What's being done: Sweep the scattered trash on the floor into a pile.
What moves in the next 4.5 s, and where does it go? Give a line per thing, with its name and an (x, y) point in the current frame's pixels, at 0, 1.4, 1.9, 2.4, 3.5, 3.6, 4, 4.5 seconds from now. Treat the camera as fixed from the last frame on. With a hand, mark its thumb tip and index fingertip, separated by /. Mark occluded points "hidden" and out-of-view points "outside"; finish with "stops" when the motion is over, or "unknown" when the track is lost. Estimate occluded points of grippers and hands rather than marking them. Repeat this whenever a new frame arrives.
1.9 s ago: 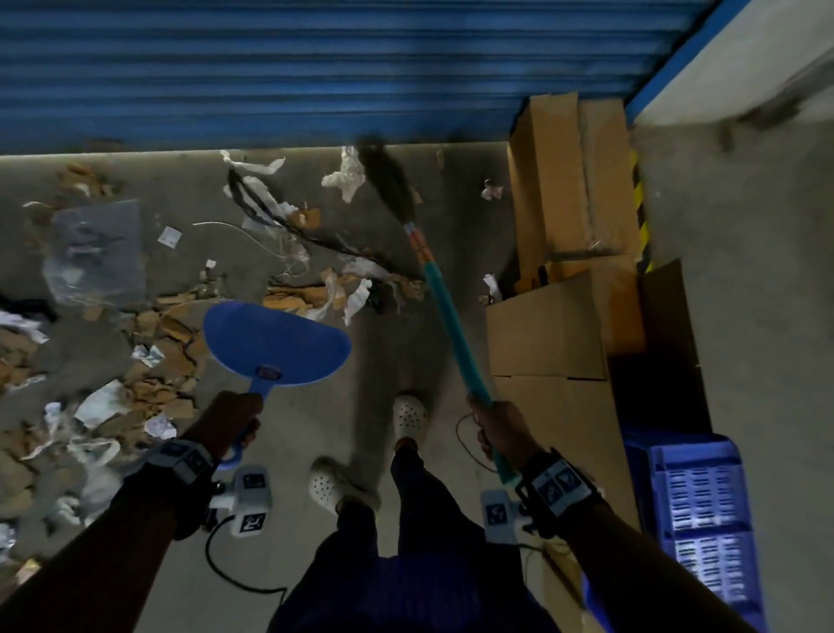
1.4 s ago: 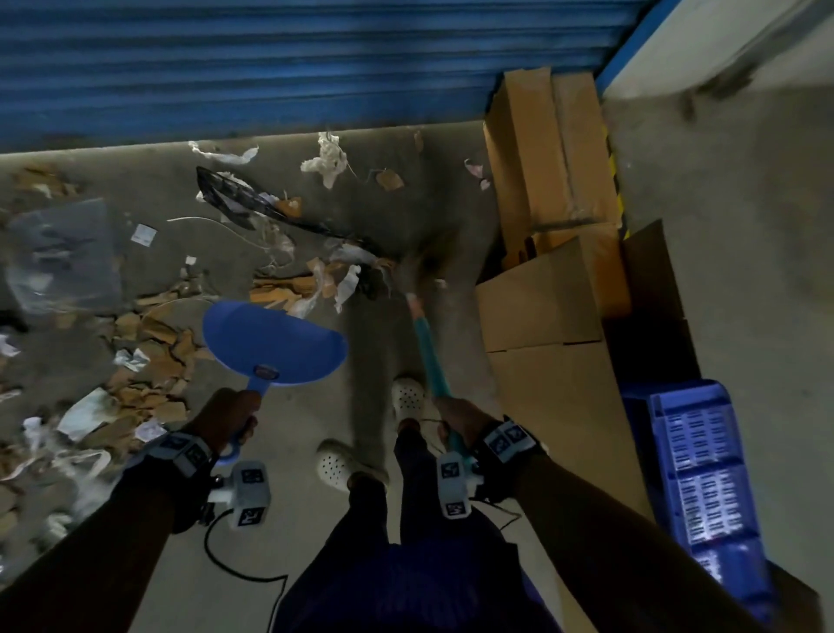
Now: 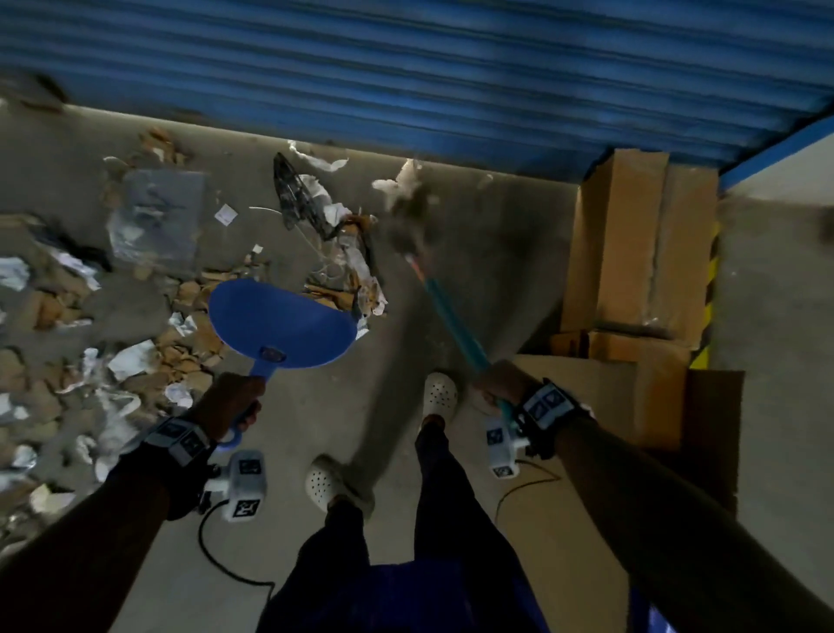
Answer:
blue plastic dustpan: (280, 328) (165, 286) (225, 278) (285, 270) (149, 437) (136, 452) (46, 500) (59, 536)
grass broom with teal handle: (444, 309) (261, 218) (566, 200) (441, 196) (283, 357) (204, 383) (145, 398) (362, 444)
clear plastic bag: (158, 217) (58, 149) (148, 213) stops
black plastic strip: (294, 198) (165, 251) (211, 262) (211, 262) (211, 262) (63, 305) (81, 288) (91, 278)
paper and cardboard scraps: (137, 352) (137, 352) (137, 352) (137, 352) (137, 352) (116, 369) (2, 418) outside
left hand: (259, 389)/(254, 400) (178, 345)/(170, 345) unknown
right hand: (474, 386)/(482, 391) (382, 265)/(390, 255) (643, 285)/(652, 286) (504, 251)/(502, 259) (324, 415)/(313, 414) (270, 434)/(261, 433) (260, 465)/(277, 444) (401, 548)/(400, 566)

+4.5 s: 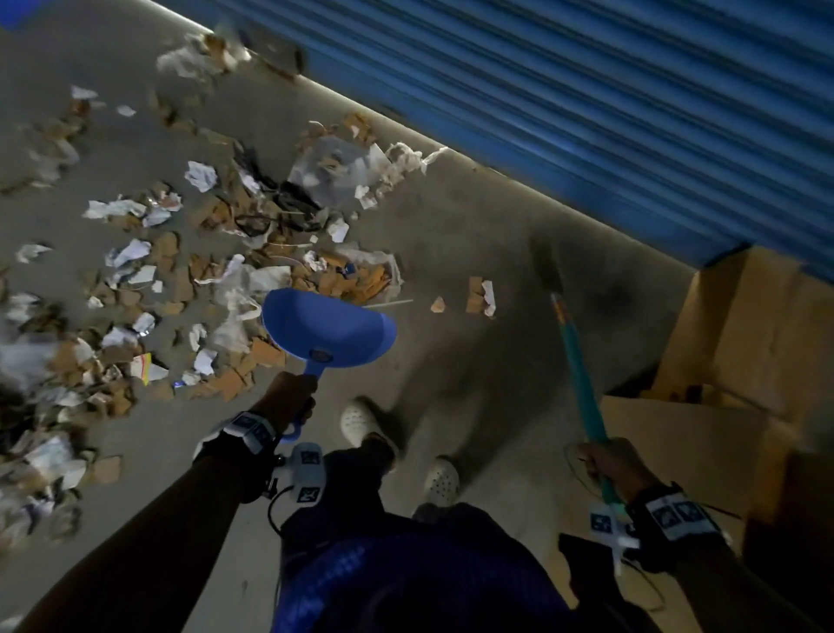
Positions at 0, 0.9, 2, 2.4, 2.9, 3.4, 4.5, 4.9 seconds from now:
blue plastic dustpan: (327, 332) (114, 331) (87, 368) (109, 335) (53, 355) outside outside outside
grass broom with teal handle: (573, 355) (179, 284) (186, 297) (223, 262) (353, 289) outside outside (94, 367)
paper and cardboard scraps: (241, 274) (26, 237) (80, 246) (58, 250) outside outside outside (145, 277)
left hand: (312, 388)/(310, 392) (109, 382)/(100, 384) (99, 393)/(95, 417) (119, 379)/(116, 388) (52, 404)/(44, 413) outside outside outside
right hand: (582, 456)/(588, 463) (266, 353)/(271, 352) (229, 348)/(221, 344) (314, 312)/(322, 310) (351, 373)/(339, 367) (11, 480)/outside (56, 523)/(28, 536) (186, 444)/(195, 439)

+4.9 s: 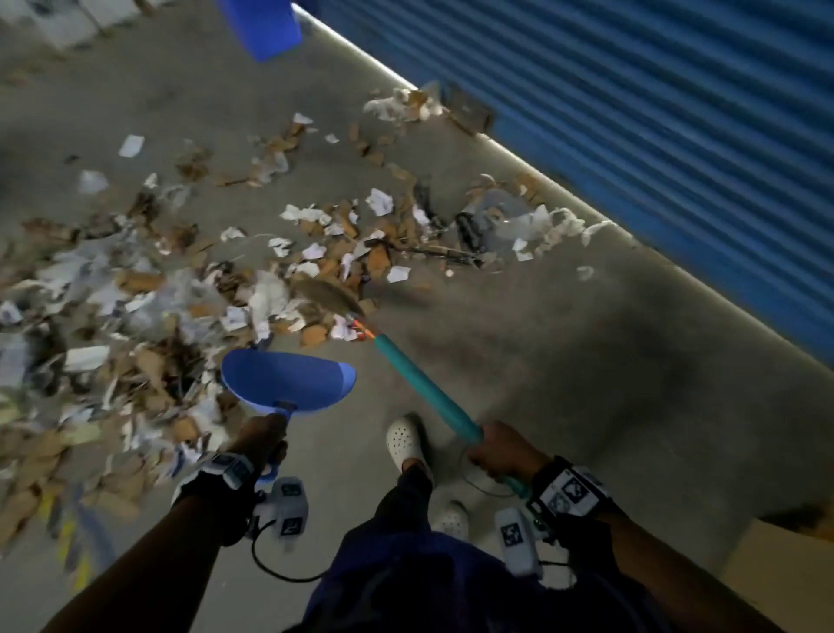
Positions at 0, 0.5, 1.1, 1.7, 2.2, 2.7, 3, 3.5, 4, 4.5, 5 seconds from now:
blue plastic dustpan: (287, 382) (459, 241) (495, 171) (468, 168) (512, 143) (390, 166) (344, 180) (365, 216) (365, 284) (369, 286) (379, 294)
grass broom with teal handle: (401, 363) (605, 268) (719, 218) (551, 150) (669, 141) (460, 172) (462, 163) (517, 219) (433, 260) (467, 242) (428, 269)
clear plastic bag: (498, 215) (498, 215) (498, 215) (518, 108) (510, 93) (421, 144) (354, 179) (354, 179) (343, 211) (315, 210) (315, 210)
black plastic strip: (465, 238) (465, 238) (465, 238) (465, 238) (465, 238) (465, 238) (465, 238) (465, 238) (357, 249) (327, 260) (327, 260)
paper and cardboard scraps: (261, 294) (261, 294) (261, 294) (430, 136) (433, 126) (360, 113) (257, 253) (257, 253) (320, 273) (333, 292) (340, 291)
left hand: (286, 417)/(277, 429) (448, 269)/(440, 273) (479, 197)/(476, 199) (458, 192)/(463, 186) (496, 172)/(498, 173) (377, 196)/(378, 194) (344, 198)/(340, 207) (357, 249)/(357, 248) (371, 318)/(373, 317) (379, 314)/(379, 314) (387, 319)/(388, 319)
right hand: (472, 454)/(474, 452) (620, 351)/(625, 351) (706, 264)/(708, 253) (616, 205)/(630, 198) (680, 187)/(692, 178) (508, 215)/(511, 207) (527, 217)/(529, 217) (521, 260)/(518, 258) (493, 309)/(488, 301) (494, 277)/(494, 281) (479, 298)/(482, 298)

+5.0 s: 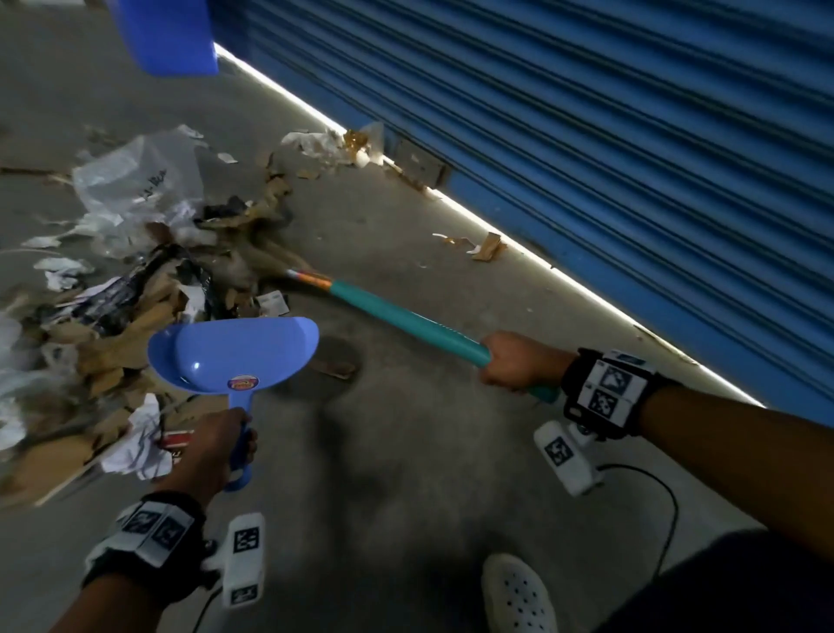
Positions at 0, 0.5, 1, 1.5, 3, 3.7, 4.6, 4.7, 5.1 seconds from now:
blue plastic dustpan: (235, 356) (246, 346) (205, 341) (219, 73) outside outside hidden hidden outside
grass broom with teal handle: (364, 300) (472, 260) (385, 285) (542, 116) (577, 111) outside hidden outside outside
black plastic strip: (120, 295) (120, 295) (120, 295) (120, 295) (120, 295) (120, 295) outside outside outside
paper and cardboard scraps: (111, 333) outside outside outside outside outside hidden outside outside
left hand: (245, 422)/(246, 421) (248, 416)/(250, 421) (215, 420)/(217, 421) (183, 191)/(192, 178) outside unknown
right hand: (483, 376)/(486, 376) (525, 346)/(529, 353) (460, 359)/(470, 362) (707, 221)/(718, 212) (635, 166)/(650, 156) outside unknown

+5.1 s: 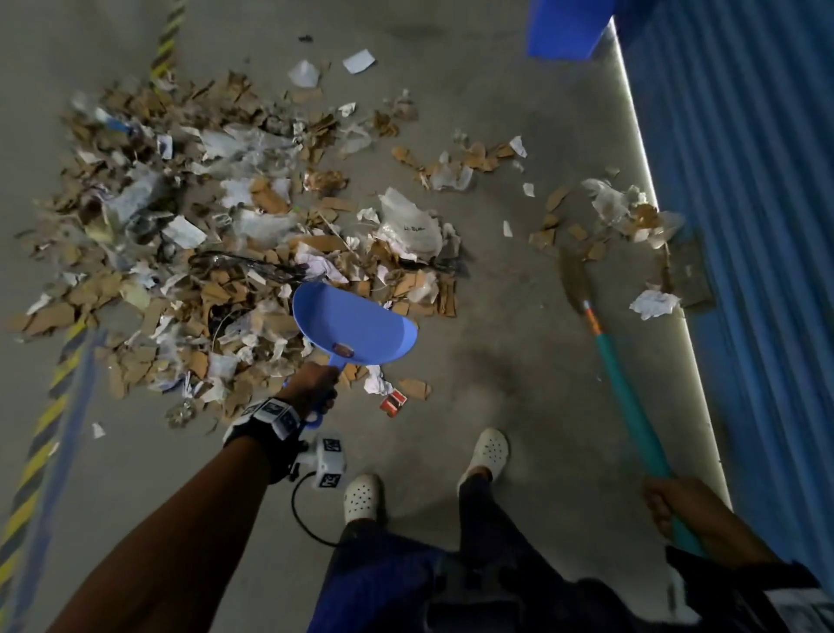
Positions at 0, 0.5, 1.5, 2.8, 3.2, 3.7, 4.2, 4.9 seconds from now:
blue plastic dustpan: (352, 326) (362, 313) (478, 215) (550, 159) (534, 157) (527, 170) (606, 193) (569, 160)
grass broom with teal handle: (615, 373) (524, 344) (638, 257) (679, 161) (684, 181) (630, 177) (753, 266) (613, 164)
left hand: (336, 375)/(332, 378) (345, 366)/(348, 368) (452, 256)/(454, 256) (529, 189)/(535, 187) (509, 189)/(514, 186) (510, 196)/(514, 197) (578, 218)/(582, 218) (555, 186)/(559, 188)
right hand: (651, 494)/(661, 499) (516, 391)/(525, 390) (681, 373)/(690, 375) (726, 247)/(726, 247) (689, 223)/(695, 217) (713, 265)/(707, 263) (761, 318)/(771, 310) (705, 254)/(704, 259)

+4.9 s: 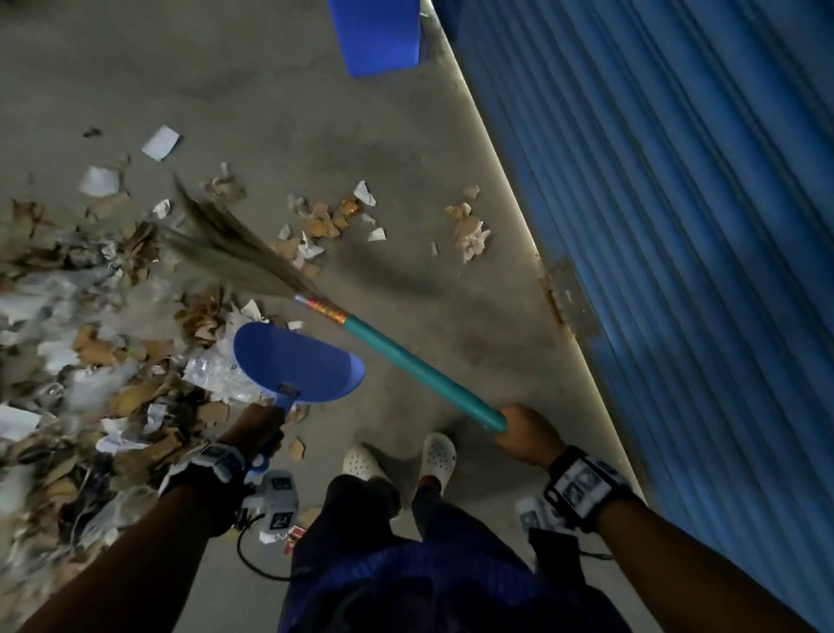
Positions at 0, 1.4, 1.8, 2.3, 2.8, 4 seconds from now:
blue plastic dustpan: (297, 365) (289, 169) (291, 133) (236, 134) (214, 115) (29, 151)
grass broom with teal handle: (366, 334) (422, 134) (442, 119) (292, 102) (353, 45) (116, 34)
left hand: (286, 409)/(282, 423) (288, 207)/(283, 211) (291, 178)/(288, 168) (250, 170)/(257, 170) (232, 153)/(234, 152) (60, 184)/(55, 180)
right hand: (490, 436)/(495, 433) (501, 193)/(510, 199) (449, 158)/(454, 151) (409, 122)/(408, 125) (428, 93)/(425, 86) (203, 68)/(191, 55)

